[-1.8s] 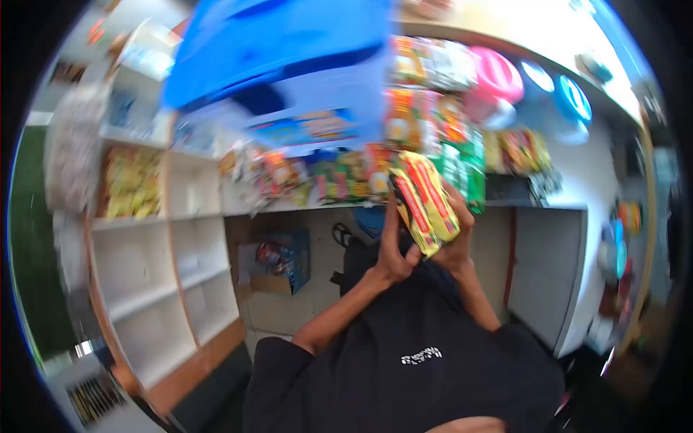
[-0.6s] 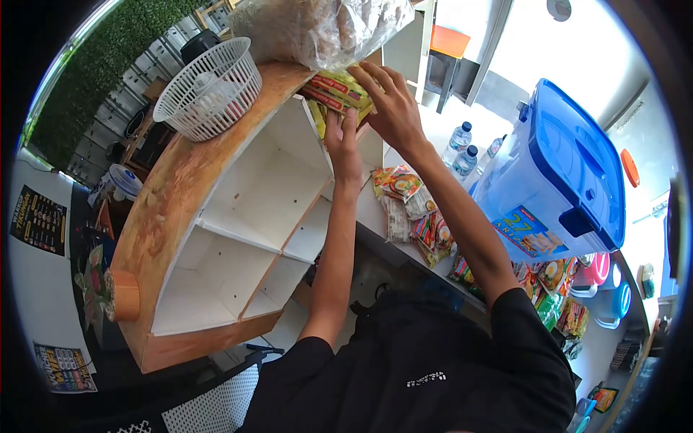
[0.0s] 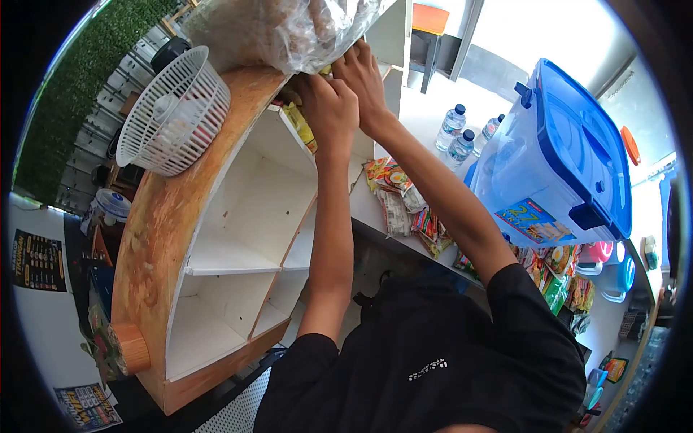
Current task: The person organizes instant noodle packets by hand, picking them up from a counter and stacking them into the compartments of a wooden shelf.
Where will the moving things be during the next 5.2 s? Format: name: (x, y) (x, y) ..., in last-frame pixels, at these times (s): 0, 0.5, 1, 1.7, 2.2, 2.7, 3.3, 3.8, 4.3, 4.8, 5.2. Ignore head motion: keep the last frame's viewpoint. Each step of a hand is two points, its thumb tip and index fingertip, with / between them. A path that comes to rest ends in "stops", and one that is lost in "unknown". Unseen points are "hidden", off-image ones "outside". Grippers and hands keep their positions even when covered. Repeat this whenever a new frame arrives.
yellow Indomie Ayam Bawang packets: (577, 293) (577, 293) (577, 293) (577, 293) (577, 293) (572, 287) (580, 306) (571, 316) (473, 266) (331, 106) (300, 100)
left hand: (331, 78)/(312, 58) (326, 61)/(309, 52) (335, 55)/(312, 46) (471, 286)/(474, 285) (551, 318)/(551, 319) (554, 312)/(553, 313) (570, 315)/(571, 312) (579, 327)/(576, 293) (474, 271)/(456, 241) (347, 179)/(316, 133) (335, 166)/(311, 127)
right hand: (330, 74)/(328, 49) (310, 96)/(309, 63) (335, 114)/(336, 78) (520, 310)/(513, 305) (581, 313)/(574, 313) (577, 287)/(574, 294) (585, 310)/(583, 309) (582, 322)/(578, 307) (496, 286)/(485, 261) (360, 97)/(334, 105) (302, 77)/(289, 89)

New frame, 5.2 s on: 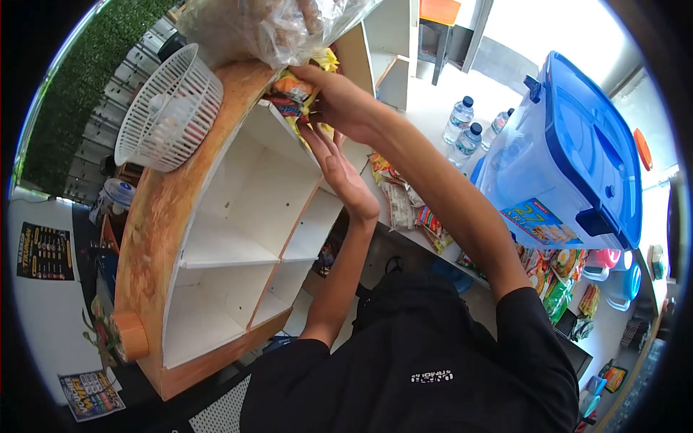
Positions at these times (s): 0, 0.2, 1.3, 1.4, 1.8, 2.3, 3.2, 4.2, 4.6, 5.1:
yellow Indomie Ayam Bawang packets: (298, 92) (299, 94) (289, 92) (287, 94) (292, 110) (292, 110) hidden hidden hidden hidden
bundle of yellow noodle packets: (589, 301) (589, 301) (589, 301) (589, 301) (589, 301) (589, 301) (590, 299) (580, 322) (559, 316) (413, 265)
left hand: (327, 160)/(305, 120) (342, 172)/(330, 135) (346, 199)/(351, 170) (343, 204)/(352, 178) (351, 212)/(366, 197) (503, 291)/(507, 290) (592, 301)/(586, 294) (585, 328)/(582, 311) (562, 334)/(553, 307) (407, 284)/(383, 275)
right hand: (295, 69)/(284, 82) (310, 72)/(296, 91) (270, 106)/(293, 84) (267, 107)/(288, 83) (324, 133)/(332, 109) (508, 312)/(503, 305) (602, 304)/(601, 304) (589, 333)/(589, 320) (577, 341)/(571, 299) (425, 288)/(431, 253)

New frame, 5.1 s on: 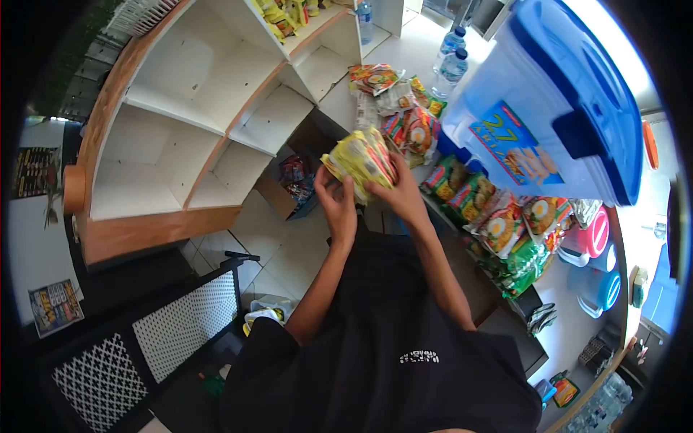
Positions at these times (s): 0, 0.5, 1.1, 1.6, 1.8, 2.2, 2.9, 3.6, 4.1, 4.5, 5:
bundle of yellow noodle packets: (361, 162) (288, 104) (292, 101) (288, 93) stops
yellow noodle packet: (544, 265) (544, 265) (544, 265) (544, 265) (544, 265) (544, 265) (544, 265) (550, 282) (560, 309) (470, 211) (307, 112)
left hand: (348, 179)/(325, 166) (288, 124)/(289, 112) (281, 105)/(278, 98) (282, 120)/(278, 115) (315, 146)/(317, 138) (453, 234)/(459, 233) (554, 290)/(550, 287) (551, 290)/(547, 272) (558, 322)/(573, 289) (456, 215)/(453, 176) (275, 126)/(265, 133)
right hand: (366, 186)/(383, 154) (288, 118)/(299, 96) (291, 111)/(303, 98) (315, 126)/(315, 124) (369, 156)/(369, 152) (470, 280)/(465, 258) (545, 289)/(542, 286) (546, 286)/(543, 292) (535, 302)/(547, 318) (452, 222)/(479, 213) (311, 127)/(316, 109)

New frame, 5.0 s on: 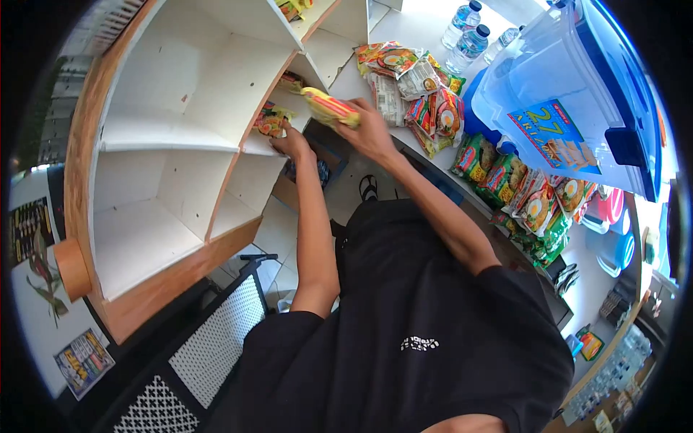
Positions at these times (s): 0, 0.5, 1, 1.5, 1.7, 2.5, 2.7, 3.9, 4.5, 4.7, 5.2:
yellow noodle packet: (330, 107) (289, 96) stops
yellow noodle packet: (391, 60) (391, 60) (391, 60) (391, 60) (391, 60) (386, 59) (388, 58) (287, 120) (276, 115) stops
left hand: (284, 124)/(273, 133) (275, 108)/(268, 110) (281, 96)/(261, 98) (275, 105)/(268, 105) (286, 119)/(277, 121) (361, 54)/(361, 60) (366, 51)/(364, 57) (318, 140)/(291, 137) (281, 117)/(273, 117) (283, 112)/(275, 112) (399, 131)/(400, 130)
right hand: (338, 124)/(340, 103) (295, 112)/(301, 99) (303, 106)/(306, 98) (303, 113)/(303, 102) (341, 115)/(335, 114) (443, 170)/(428, 157) (406, 161)/(401, 145) (291, 136)/(297, 121) (270, 125)/(277, 108) (287, 126)/(289, 118) (425, 155)/(433, 156)

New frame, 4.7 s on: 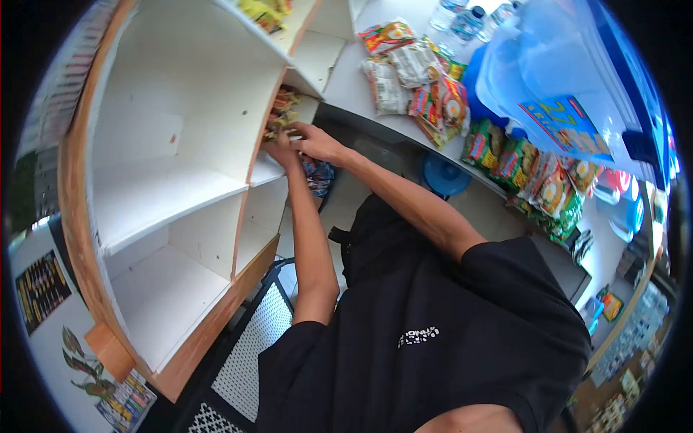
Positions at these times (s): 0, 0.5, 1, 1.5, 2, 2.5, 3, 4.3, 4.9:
yellow noodle packet: (439, 133) (436, 135) (435, 135) (442, 158) (361, 150) (272, 148) (272, 135) (272, 144) (272, 144)
pair of red-and-white noodle packets: (440, 104) (440, 104) (440, 104) (440, 104) (440, 104) (440, 104) (440, 104) (438, 112) (453, 124)
left hand: (279, 126)/(271, 126) (406, 130)/(405, 127) (435, 113)/(436, 117) (423, 119)/(414, 119) (365, 152)/(352, 144) (283, 142)/(263, 147) (261, 133)/(258, 132) (434, 118)/(424, 112) (452, 129)/(438, 121)
right hand: (289, 145)/(288, 133) (433, 147)/(440, 146) (436, 134)/(431, 138) (446, 169)/(440, 174) (380, 164)/(377, 170) (284, 142)/(283, 155) (280, 141)/(270, 148) (444, 118)/(459, 114) (458, 134)/(463, 127)

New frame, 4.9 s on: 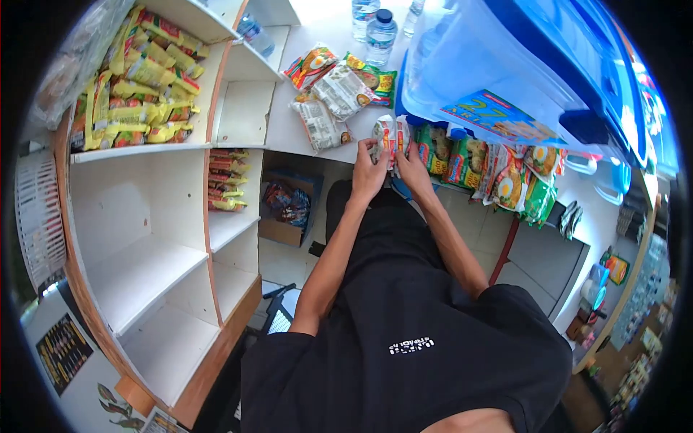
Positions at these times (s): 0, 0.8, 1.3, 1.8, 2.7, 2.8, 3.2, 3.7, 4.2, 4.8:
pair of red-and-white noodle packets: (392, 140) (253, 93) (251, 84) (245, 85) stops
white noodle packet: (342, 91) (342, 91) (342, 91) (342, 91) (334, 88) (335, 89) (342, 92) (297, 101) (248, 111) (241, 105)
white noodle packet: (321, 123) (321, 123) (321, 123) (321, 123) (315, 118) (316, 117) (315, 114) (280, 111) (242, 122) (238, 115)
left hand: (386, 149)/(373, 143) (256, 102)/(248, 101) (243, 97)/(247, 89) (232, 94)/(233, 86) (328, 130)/(307, 133) (328, 130)/(308, 132) (333, 126)/(321, 129) (286, 125)/(282, 129) (256, 123)/(242, 126) (237, 122)/(247, 112)
right hand: (397, 151)/(404, 139) (262, 91)/(268, 79) (255, 86)/(267, 76) (242, 89)/(248, 83) (335, 113)/(352, 79) (336, 111)/(354, 79) (340, 110)/(357, 85) (296, 120)/(301, 92) (249, 111)/(255, 104) (239, 107)/(248, 109)

